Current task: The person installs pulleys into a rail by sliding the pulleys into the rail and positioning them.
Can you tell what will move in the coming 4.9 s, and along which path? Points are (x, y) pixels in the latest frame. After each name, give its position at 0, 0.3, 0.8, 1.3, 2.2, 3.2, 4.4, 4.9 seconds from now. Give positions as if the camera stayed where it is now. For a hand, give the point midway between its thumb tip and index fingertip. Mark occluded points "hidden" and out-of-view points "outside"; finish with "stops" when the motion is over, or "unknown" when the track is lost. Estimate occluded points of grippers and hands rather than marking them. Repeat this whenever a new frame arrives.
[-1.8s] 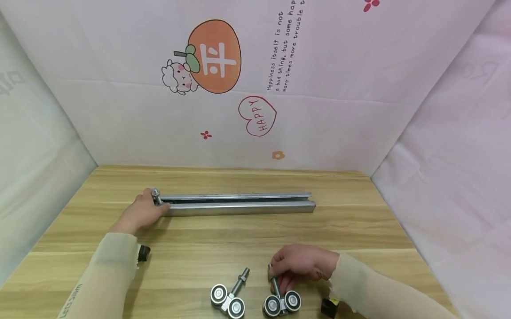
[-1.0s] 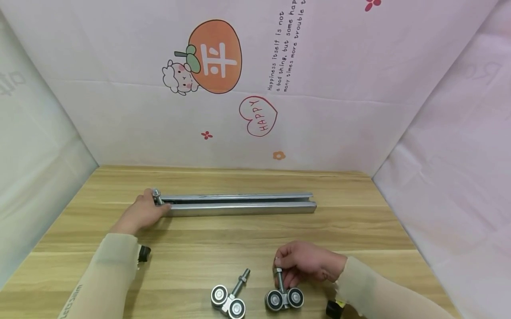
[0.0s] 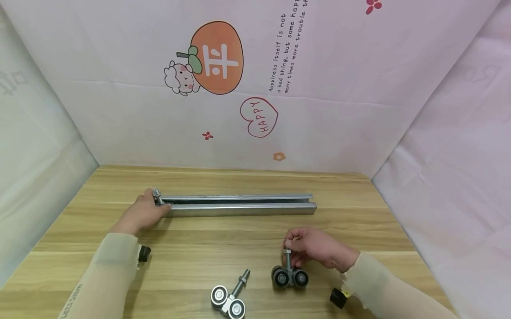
metal four-wheel pulley with bolt: (289, 273) (291, 265) (292, 253) (292, 242) (293, 239) (310, 224) (330, 212) (332, 207)
right hand: (290, 246) (292, 241) (295, 231) (298, 226) (299, 228) (320, 212) (341, 200) (343, 196)

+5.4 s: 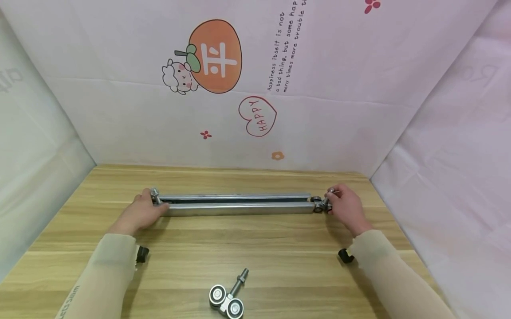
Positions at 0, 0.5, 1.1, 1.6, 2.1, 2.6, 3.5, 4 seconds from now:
metal four-wheel pulley with bolt: (323, 203) (317, 202) (312, 199) (308, 198) (301, 198) (289, 198) (266, 199) (256, 198)
right hand: (333, 193) (324, 192) (319, 190) (315, 190) (307, 191) (294, 192) (271, 193) (260, 194)

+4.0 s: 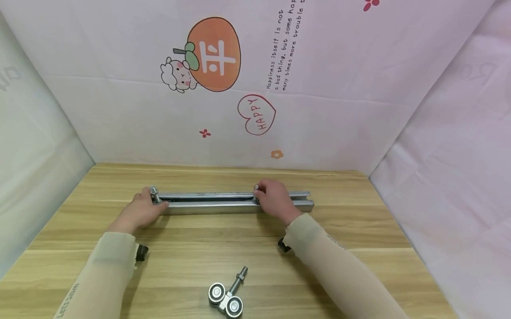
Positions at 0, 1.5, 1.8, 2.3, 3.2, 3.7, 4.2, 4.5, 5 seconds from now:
metal four-wheel pulley with bolt: (255, 197) (236, 197) (232, 197) (228, 197) stops
right hand: (259, 192) (240, 193) (236, 192) (232, 193) (228, 193) (235, 203) (247, 250) (250, 260) (247, 261)

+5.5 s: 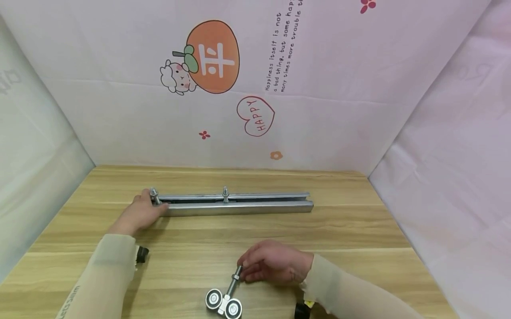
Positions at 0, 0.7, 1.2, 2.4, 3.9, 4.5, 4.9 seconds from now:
metal four-wheel pulley with bolt: (227, 299) (224, 298) (222, 302) (249, 262) (274, 241) (283, 237) (298, 231)
right hand: (245, 265) (237, 272) (232, 272) (254, 239) (279, 228) (290, 227) (305, 219)

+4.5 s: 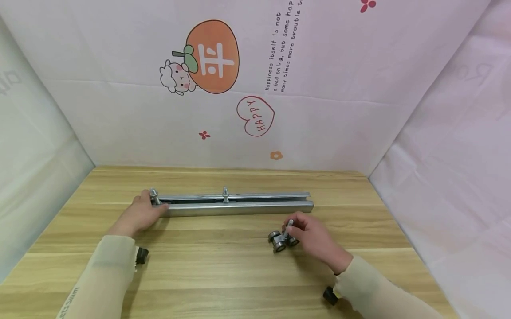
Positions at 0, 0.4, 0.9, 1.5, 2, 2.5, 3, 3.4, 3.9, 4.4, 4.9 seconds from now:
metal four-wheel pulley with bolt: (283, 237) (298, 231) (314, 222) (327, 212) (329, 204) (321, 202) (314, 200) (308, 198) (301, 197) stops
right hand: (291, 228) (305, 219) (324, 209) (337, 201) (339, 193) (331, 190) (320, 190) (314, 190) (307, 191) (307, 188) unknown

